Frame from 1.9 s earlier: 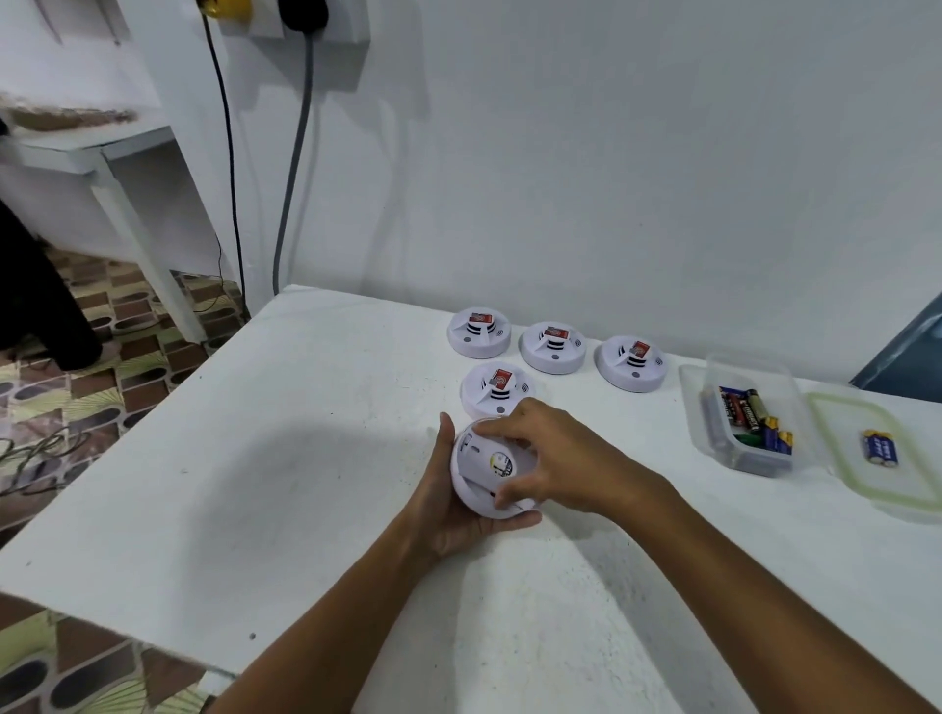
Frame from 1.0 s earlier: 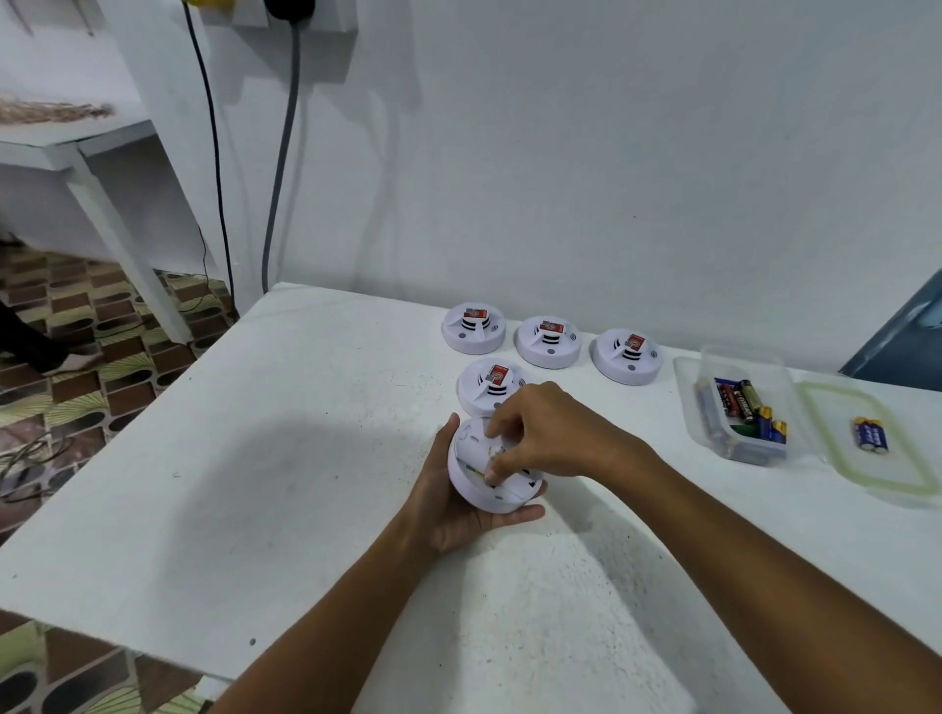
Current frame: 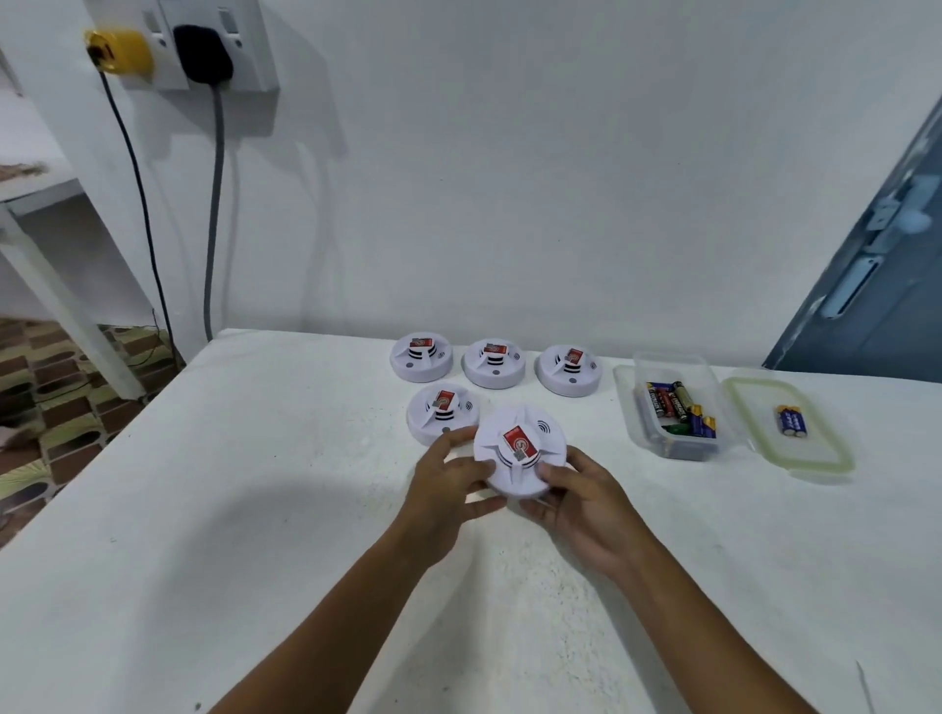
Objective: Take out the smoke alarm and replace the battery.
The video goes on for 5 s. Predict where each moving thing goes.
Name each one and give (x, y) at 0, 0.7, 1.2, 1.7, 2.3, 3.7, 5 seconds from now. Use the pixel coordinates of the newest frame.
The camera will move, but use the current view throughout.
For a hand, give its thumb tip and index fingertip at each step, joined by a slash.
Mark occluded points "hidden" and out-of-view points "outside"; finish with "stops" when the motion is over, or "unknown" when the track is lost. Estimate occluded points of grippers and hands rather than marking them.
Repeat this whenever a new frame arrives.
round white smoke alarm: (520, 449) (530, 467) stops
left hand: (498, 459)/(485, 432) (487, 482)/(492, 456) (462, 461)/(480, 448) (472, 467)/(481, 445) (483, 478)/(493, 454) (458, 463)/(475, 447) (457, 463)/(476, 448)
right hand: (534, 471)/(526, 450) (532, 507)/(528, 476) (532, 507)/(529, 476) (532, 506)/(529, 473) (567, 466)/(534, 465) stops

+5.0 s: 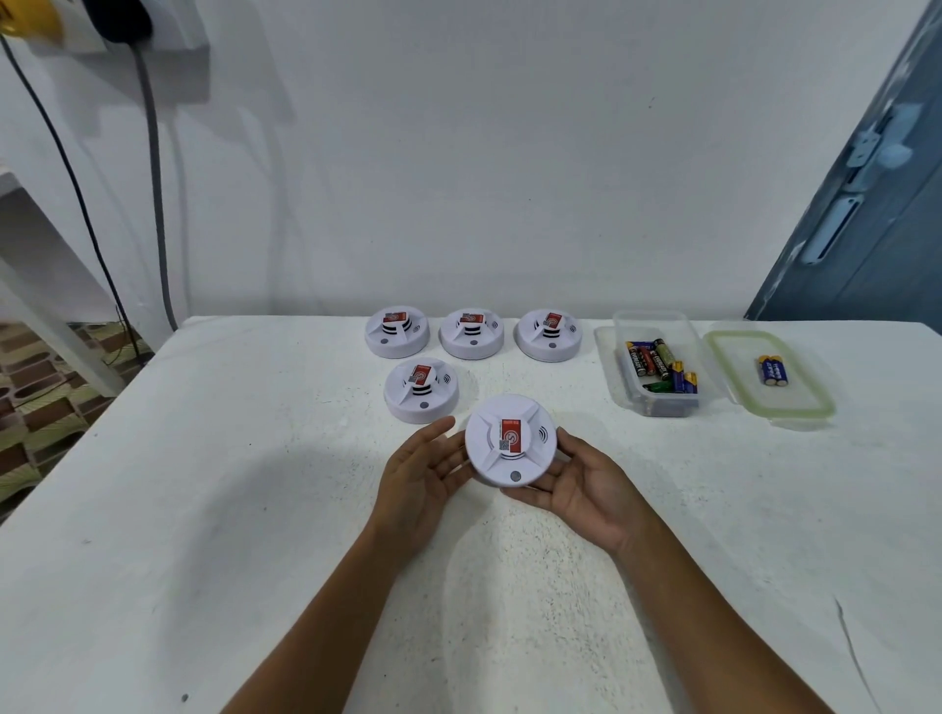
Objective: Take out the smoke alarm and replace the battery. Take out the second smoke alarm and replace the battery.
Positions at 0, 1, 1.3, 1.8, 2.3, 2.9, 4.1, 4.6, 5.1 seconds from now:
round white smoke alarm: (511, 440) (510, 446) (516, 429) (510, 383) (509, 385) (516, 386) stops
round white smoke alarm: (421, 389) (421, 389) (421, 389) (425, 382) (423, 382) (429, 361) (383, 406) (406, 378) (708, 308)
white mounting plate: hidden hidden hidden hidden hidden (436, 352) (448, 400) (457, 471) (457, 471)
blue and yellow battery: hidden hidden hidden hidden hidden hidden (408, 417) (428, 387) (723, 322)
black battery: hidden hidden hidden hidden hidden hidden (399, 410) (417, 380) (714, 314)
left hand: (436, 437)/(455, 421) (467, 454)/(470, 430) (479, 437)/(488, 420) (455, 401)/(414, 366) (453, 399)/(410, 362) (394, 340)/(442, 332) (358, 374)/(399, 375) (386, 344)/(421, 348) (680, 280)/(714, 284)
right hand: (547, 433)/(515, 431) (541, 439)/(538, 420) (482, 475)/(541, 392) (486, 417)/(523, 379) (484, 420)/(525, 372) (471, 376)/(466, 345) (441, 447)/(450, 384) (470, 445)/(469, 407) (753, 346)/(746, 324)

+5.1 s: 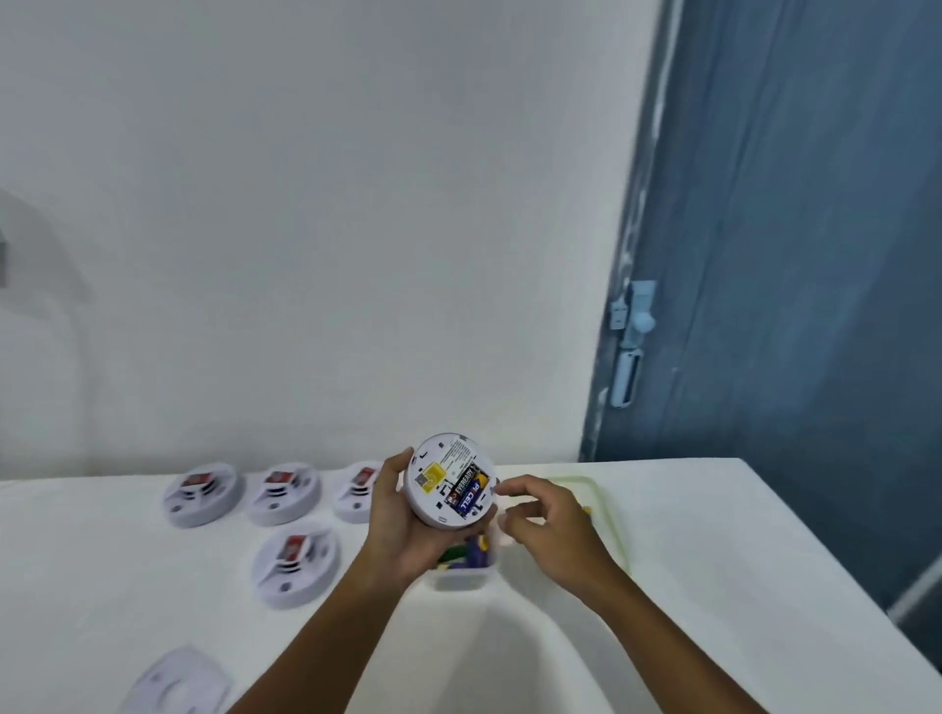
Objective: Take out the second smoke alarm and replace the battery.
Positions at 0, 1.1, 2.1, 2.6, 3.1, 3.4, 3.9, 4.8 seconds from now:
round white smoke alarm: (450, 480) (537, 477) (518, 468) (520, 467) (517, 471) (511, 470) (471, 471) (367, 483)
blue and yellow battery: (471, 493) (551, 491) hidden hidden hidden (561, 512) stops
black battery: (462, 484) (548, 480) (532, 477) (563, 491) (590, 504) (605, 511) (601, 516) (592, 526)
left hand: (423, 452)/(467, 452) (507, 458)/(541, 452) (485, 446)/(524, 443) (490, 446)/(531, 451) (489, 446)/(524, 450) (488, 444)/(512, 444) (441, 447)/(474, 445) (348, 456)/(388, 451)
right hand: (501, 518)/(491, 495) (555, 478)/(572, 481) (529, 487)/(523, 471) (535, 479)/(520, 474) (545, 473)/(536, 462) (592, 495)/(603, 498) (564, 487)/(559, 486) (444, 536)/(429, 528)

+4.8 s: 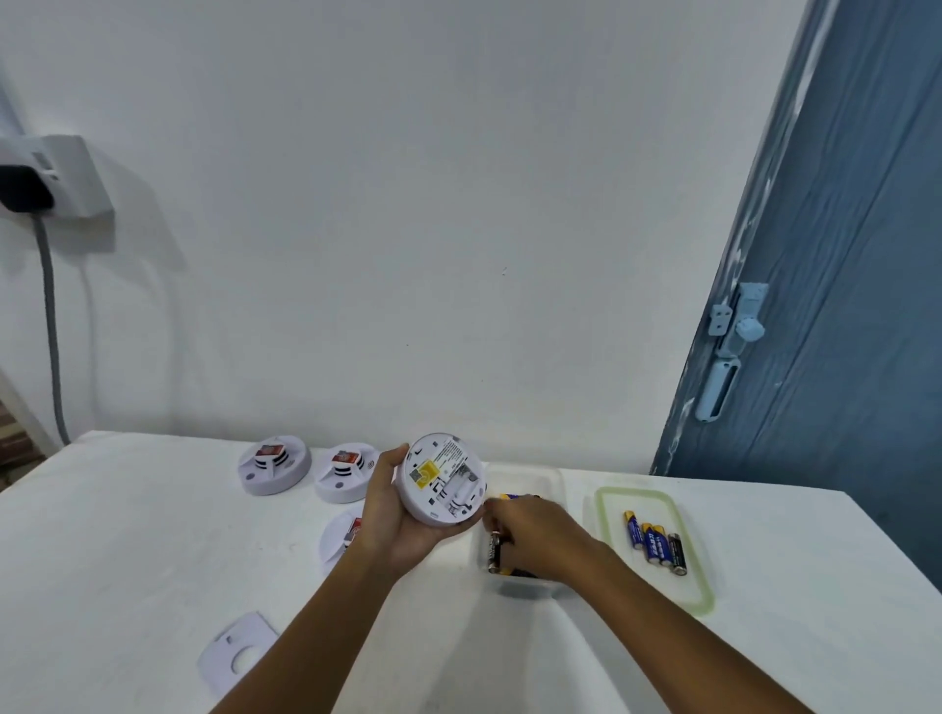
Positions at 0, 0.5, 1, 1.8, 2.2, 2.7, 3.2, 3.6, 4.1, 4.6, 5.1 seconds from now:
round white smoke alarm: (442, 478) (458, 469) (471, 469) (470, 466) (462, 465) (450, 476) (445, 466) (437, 461) (456, 469) (460, 468) (465, 470)
green battery: hidden (522, 491) (494, 485) (487, 484) (482, 479) (471, 488) (464, 479) (455, 472) (476, 482) (481, 482) (485, 487)
black battery: hidden hidden hidden hidden hidden hidden hidden (503, 496) (508, 470) (506, 469) (486, 476)
left hand: (422, 447)/(460, 446) (434, 439)/(475, 438) (448, 439)/(492, 436) (444, 437)/(487, 435) (439, 437)/(478, 431) (427, 449)/(468, 442) (420, 440)/(458, 435) (411, 435)/(448, 428) (434, 440)/(471, 436) (439, 438)/(481, 438) (446, 440)/(487, 440)
right hand: (510, 539)/(495, 528) (531, 484)/(531, 471) (502, 465)/(502, 457) (516, 489)/(498, 464) (556, 495)/(537, 470) (504, 526)/(503, 529) (494, 533)/(500, 508) (510, 494)/(503, 484) (517, 474)/(523, 466) (519, 452)/(518, 452) (481, 478)/(493, 482)

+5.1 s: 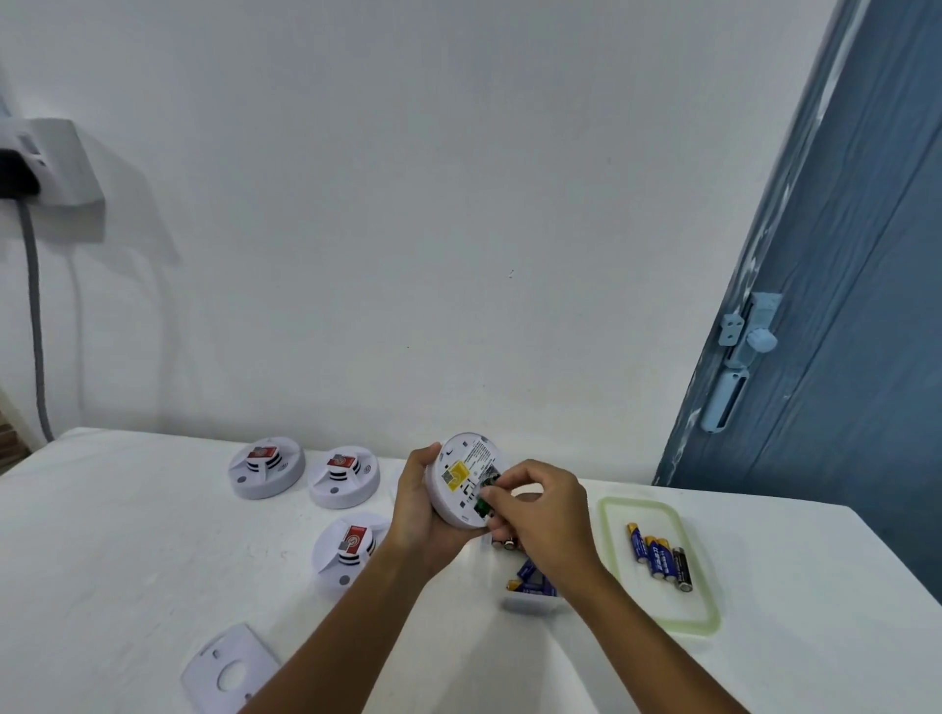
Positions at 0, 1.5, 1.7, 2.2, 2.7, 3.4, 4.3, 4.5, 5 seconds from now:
round white smoke alarm: (467, 480) (490, 480) (487, 487) (483, 496) (483, 498) (498, 528) (110, 611) (88, 627) (95, 624)
white mounting plate: (230, 671) (230, 671) (230, 671) (230, 671) (230, 671) (230, 671) (222, 670) (216, 674) (166, 580)
green battery: (487, 498) (517, 489) (514, 497) (498, 520) (498, 522) (515, 555) (135, 626) (111, 646) (118, 644)
black battery: (489, 487) (505, 482) (504, 486) (490, 505) (492, 505) (506, 542) (125, 615) (102, 632) (110, 630)
left hand: (448, 448)/(490, 449) (466, 450)/(515, 453) (461, 454)/(513, 460) (452, 463)/(508, 470) (449, 464)/(507, 470) (461, 489)/(514, 493) (60, 589)/(175, 562) (37, 599)/(163, 575) (46, 583)/(170, 566)
right hand: (484, 489)/(496, 494) (484, 502)/(533, 443) (482, 507)/(504, 465) (501, 502)/(501, 476) (507, 501)/(498, 477) (517, 526)/(508, 498) outside/(245, 638) outside/(239, 641) (119, 640)/(178, 566)

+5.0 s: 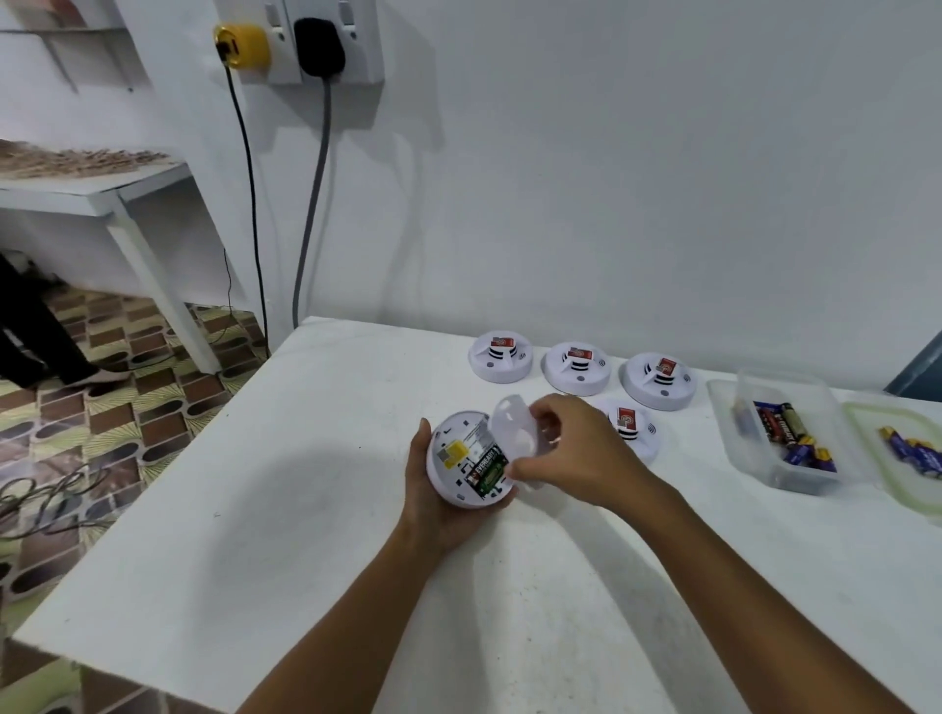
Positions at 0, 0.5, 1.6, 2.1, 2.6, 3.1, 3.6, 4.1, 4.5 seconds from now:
round white smoke alarm: (469, 459) (476, 460) (489, 465) (529, 442) (527, 464) stops
white mounting plate: (514, 431) (478, 457) (490, 457) hidden hidden hidden hidden hidden hidden
left hand: (445, 421)/(500, 423) (452, 417)/(501, 423) (466, 435)/(513, 431) (483, 393)/(499, 400) (496, 456)/(500, 433) (490, 458)/(499, 435) (488, 457)/(497, 436) (486, 458)/(498, 437) (481, 453)/(493, 436)
right hand: (509, 470)/(526, 420) (469, 481)/(460, 415) (482, 480)/(488, 425) (541, 478)/(533, 443) (527, 504)/(529, 469) (526, 505)/(526, 469) (526, 504)/(526, 468) (525, 500)/(525, 469) (556, 470)/(530, 467)

